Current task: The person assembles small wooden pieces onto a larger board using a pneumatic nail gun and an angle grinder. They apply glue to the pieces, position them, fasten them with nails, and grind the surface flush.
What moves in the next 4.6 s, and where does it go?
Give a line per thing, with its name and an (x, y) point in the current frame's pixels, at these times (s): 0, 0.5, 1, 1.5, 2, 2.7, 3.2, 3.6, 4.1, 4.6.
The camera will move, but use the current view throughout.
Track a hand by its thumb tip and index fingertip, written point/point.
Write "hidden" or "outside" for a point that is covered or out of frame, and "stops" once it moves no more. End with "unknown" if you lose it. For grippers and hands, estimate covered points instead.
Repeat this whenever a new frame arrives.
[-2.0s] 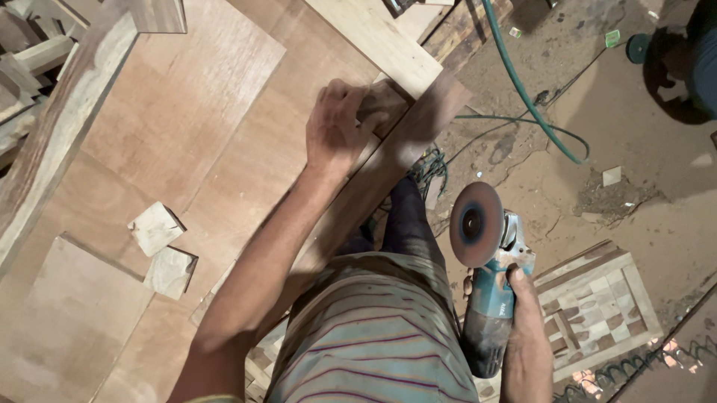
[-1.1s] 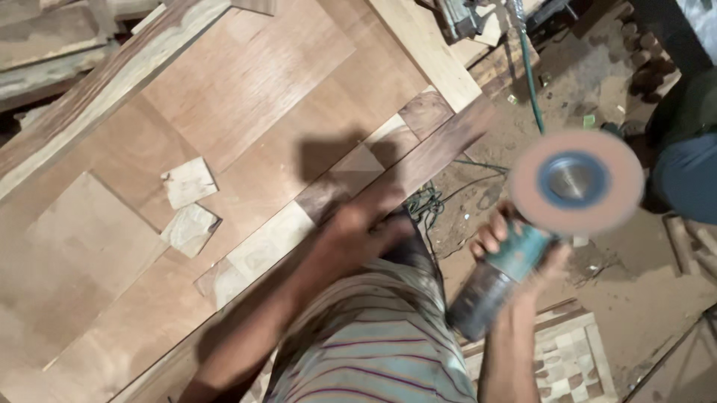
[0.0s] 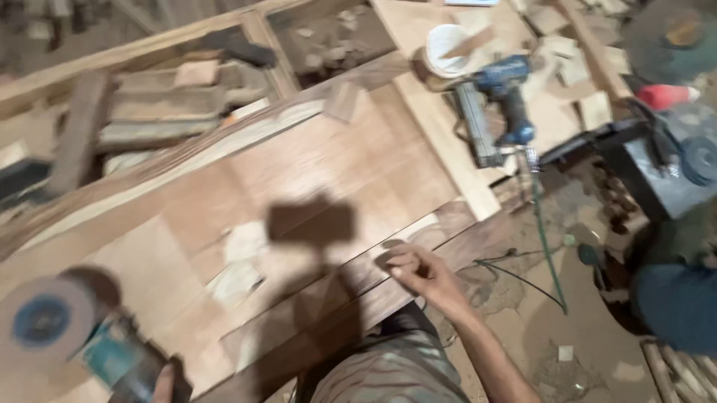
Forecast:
teal angle grinder: (101, 347) (101, 331) (205, 336) stops
blue pneumatic nail gun: (499, 103) (514, 105) (533, 126) (579, 166) (522, 207) (511, 205) (493, 191) (477, 188) (495, 222) (487, 221)
left hand: (175, 335)/(139, 346) (168, 350)/(110, 375) (417, 239)/(408, 215) (441, 215)/(438, 182) (440, 218)/(433, 185) (428, 214)/(436, 186) (430, 213)/(433, 180) (430, 221)/(425, 174) (422, 226)/(420, 178) (427, 231)/(426, 181)
right hand: (394, 275)/(391, 255) (525, 116)/(548, 105) (549, 109)/(546, 112) (622, 172)/(621, 181) (525, 222)/(533, 217) (516, 223)/(527, 227) (503, 210)/(497, 195) (493, 207)/(488, 188) (527, 246)/(533, 239) (511, 240)/(508, 232)

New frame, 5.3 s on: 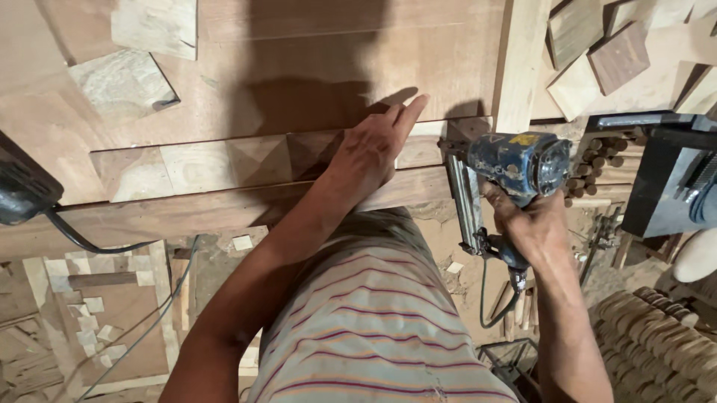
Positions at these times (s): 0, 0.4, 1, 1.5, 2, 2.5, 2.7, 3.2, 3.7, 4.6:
blue pneumatic nail gun: (506, 181) (497, 155) (451, 168) (478, 193) (436, 179) (412, 161) (408, 157) (388, 184) (414, 210) (342, 163)
left hand: (386, 145)/(418, 94) (389, 136)/(414, 85) (383, 145)/(412, 78) (384, 141)/(412, 74) (344, 117)/(362, 69) (331, 131)/(346, 76) (331, 127)/(337, 75) (333, 135)/(337, 71) (310, 124)/(312, 66) (284, 124)/(278, 72)
right hand: (489, 191)/(495, 178) (494, 173)/(483, 159) (466, 192)/(466, 179) (489, 208)/(487, 200) (440, 182)/(440, 167) (433, 167)/(425, 162) (428, 172)/(422, 163) (417, 205)/(421, 195) (424, 213)/(428, 190) (378, 168)/(376, 158)

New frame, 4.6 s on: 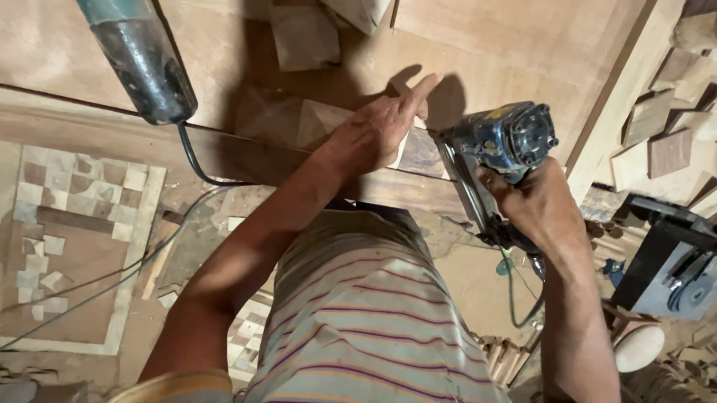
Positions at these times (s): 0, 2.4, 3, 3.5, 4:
blue pneumatic nail gun: (499, 159) (693, 118) (703, 120) (702, 149) (702, 149)
left hand: (398, 119)/(430, 73) (434, 207)/(419, 186) (427, 186)/(412, 165) (317, 85)/(278, 12) (378, 48)/outside
right hand: (487, 178)/(482, 169) (671, 142)/(701, 139) (663, 151)/(708, 144) (531, 152)/(552, 132) (538, 78)/(575, 67)

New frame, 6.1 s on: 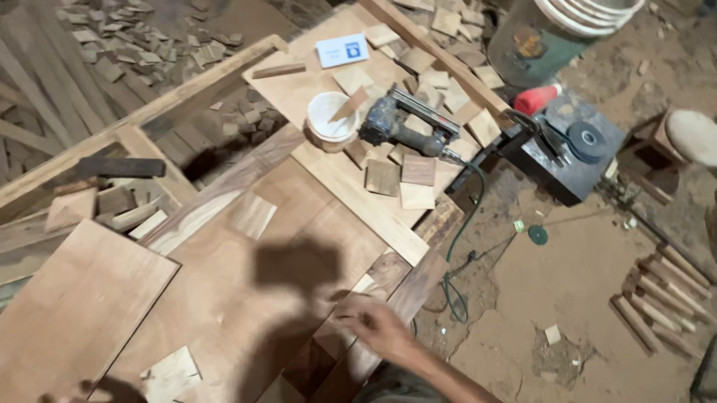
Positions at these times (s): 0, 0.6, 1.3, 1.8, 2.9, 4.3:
rectangular plywood sheet: (76, 313) (106, 305) stops
stack of small wooden tiles: (488, 76) (488, 76) (492, 74) (458, 62) (457, 21) (444, 10)
left hand: (122, 367)/(103, 363) (350, 267)/(348, 263) (351, 225)/(356, 233) (335, 259)/(337, 266) (325, 312)/(325, 326) (330, 322)/(327, 330)
right hand: (339, 321)/(328, 308) (506, 198)/(508, 189) (497, 101)/(483, 72) (467, 80)/(443, 51) (461, 45)/(462, 17) (451, 28)/outside

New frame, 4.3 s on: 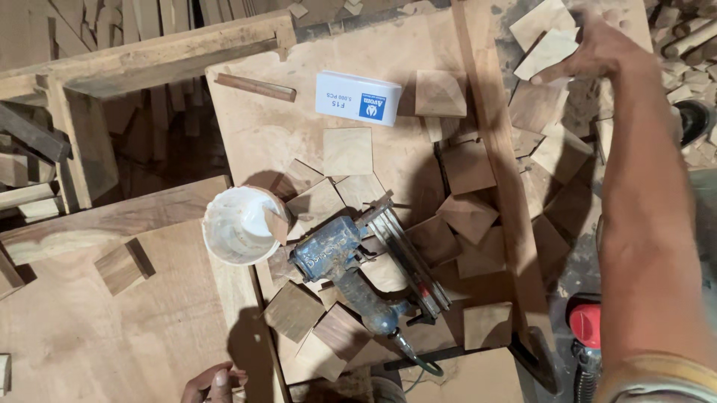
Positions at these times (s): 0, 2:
left hand: (223, 365)/(228, 359) (197, 401)/(202, 379)

